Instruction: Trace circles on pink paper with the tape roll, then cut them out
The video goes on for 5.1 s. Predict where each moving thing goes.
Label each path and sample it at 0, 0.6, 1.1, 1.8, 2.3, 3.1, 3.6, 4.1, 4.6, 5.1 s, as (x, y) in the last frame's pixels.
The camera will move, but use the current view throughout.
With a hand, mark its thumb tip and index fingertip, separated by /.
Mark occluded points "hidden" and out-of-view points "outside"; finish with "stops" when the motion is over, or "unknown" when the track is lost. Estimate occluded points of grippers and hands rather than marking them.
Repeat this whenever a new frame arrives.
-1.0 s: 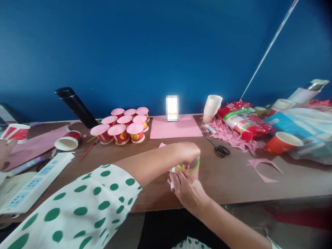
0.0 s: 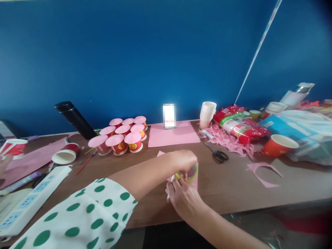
white marker pen: (170, 188) (180, 195) (194, 196) (208, 188) (212, 183) (214, 179) (216, 176) (214, 176) (215, 182) (224, 172)
right hand: (168, 191)/(171, 188) (181, 201)/(181, 201) (195, 200)/(191, 198) (208, 190)/(204, 191) (212, 182)/(208, 186) (214, 177)/(211, 181) (216, 174)/(212, 176) (215, 176)/(210, 177) (215, 181)/(212, 186) (230, 169)/(223, 171)

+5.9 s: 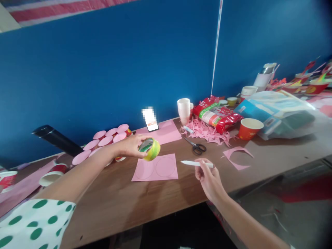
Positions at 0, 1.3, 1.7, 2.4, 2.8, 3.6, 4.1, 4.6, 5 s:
yellow-green tape roll: (149, 149) (150, 152) (167, 136) (170, 133) stops
white marker pen: (197, 164) (196, 164) (197, 165) (198, 164) (196, 164) (192, 166) (180, 155) (179, 162) (178, 162)
pink paper with traced circles: (156, 168) (156, 168) (156, 168) (156, 168) (155, 169) (154, 163) stops
left hand: (146, 154)/(155, 140) (146, 157)/(155, 140) (166, 141)/(172, 124) (158, 143)/(166, 133) (157, 197)/(156, 179) (150, 187)/(151, 170) (173, 199)/(171, 180) stops
right hand: (201, 160)/(197, 162) (199, 161)/(195, 163) (199, 161)/(196, 163) (200, 161)/(196, 163) (198, 161)/(195, 163) (192, 166)/(191, 164) (177, 156)/(179, 157) (175, 163)/(175, 166) (175, 163)/(175, 165)

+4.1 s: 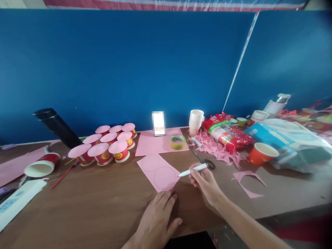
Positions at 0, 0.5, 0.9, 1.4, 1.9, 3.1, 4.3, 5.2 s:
white marker pen: (193, 170) (187, 177) (185, 176) (185, 176) (185, 175) (190, 170) (202, 148) (202, 150)
pink paper with traced circles: (158, 171) (158, 171) (158, 171) (158, 171) (158, 171) (158, 171) (152, 185) (153, 185)
left hand: (179, 221)/(177, 197) (177, 221)/(176, 197) (178, 221)/(176, 197) (178, 221)/(176, 197) (178, 221)/(176, 197) (178, 220)/(177, 196) (144, 238)/(146, 215) (144, 242)/(148, 216)
right hand: (190, 171)/(191, 172) (184, 178)/(183, 180) (183, 177)/(182, 179) (183, 178)/(182, 180) (183, 177)/(182, 179) (186, 170)/(186, 172) (210, 160)/(203, 157) (209, 162)/(207, 160)

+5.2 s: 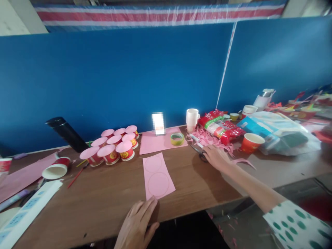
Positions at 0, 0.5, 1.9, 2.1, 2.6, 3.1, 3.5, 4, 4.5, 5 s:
white marker pen: (198, 142) (204, 149) stops
pink paper with traced circles: (157, 176) (155, 179) (169, 188) (169, 188) (169, 188) (173, 199) (150, 145) (166, 139) (167, 145) (168, 146)
black-handled scissors: (200, 154) (201, 161) (172, 205) (166, 209) (167, 206) (177, 216) (191, 145) (187, 138) (186, 139) (186, 141)
left hand: (154, 221)/(155, 200) (140, 219)/(145, 201) (152, 246)/(152, 239) (152, 240)/(153, 234) (155, 230)/(156, 227) (165, 232)/(164, 233) (149, 157)/(149, 158) (154, 149)/(153, 148) (157, 155)/(158, 155) (151, 149)/(153, 145)
right hand: (205, 153)/(203, 152) (209, 163)/(204, 162) (185, 210)/(172, 202) (180, 214)/(166, 207) (182, 209)/(167, 204) (190, 220)/(176, 215) (189, 152)/(190, 142) (187, 137)/(187, 135) (183, 144)/(185, 138) (181, 145)/(184, 138)

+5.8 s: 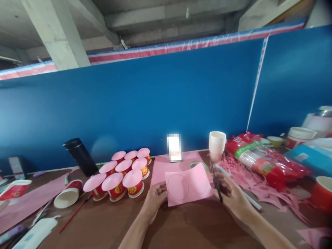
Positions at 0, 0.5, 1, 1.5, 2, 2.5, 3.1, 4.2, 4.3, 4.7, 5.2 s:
pink paper with traced circles: (188, 185) (187, 179) (185, 177) (177, 171) (176, 168) (186, 173) stops
black-handled scissors: (215, 181) (217, 177) (215, 178) (212, 190) (204, 200) (204, 198) stops
left hand: (171, 189)/(170, 182) (166, 187)/(163, 180) (165, 186)/(163, 183) (161, 182)/(158, 179) (161, 182)/(158, 179) (168, 186)/(165, 183) (169, 187)/(166, 183) (170, 187)/(166, 182) (170, 187)/(167, 183) stops
right hand: (211, 188)/(213, 175) (214, 185)/(214, 174) (213, 185)/(213, 175) (210, 196)/(207, 189) (203, 208)/(200, 204) (202, 205)/(198, 200) stops

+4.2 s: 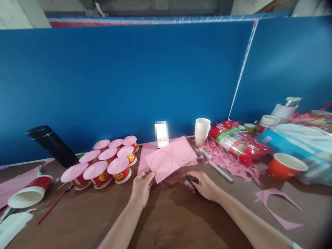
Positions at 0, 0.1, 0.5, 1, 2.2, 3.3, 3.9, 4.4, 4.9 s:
pink paper with traced circles: (171, 158) (172, 158) (172, 157) (172, 158) (175, 162) (175, 161) (175, 162) (178, 163) (179, 165)
left hand: (156, 171)/(153, 168) (156, 172)/(153, 168) (157, 172)/(154, 169) (157, 173)/(154, 170) (161, 175)/(158, 172) (161, 175)/(159, 172) (161, 175)/(159, 173) (164, 178)/(162, 174) (165, 179)/(163, 176)

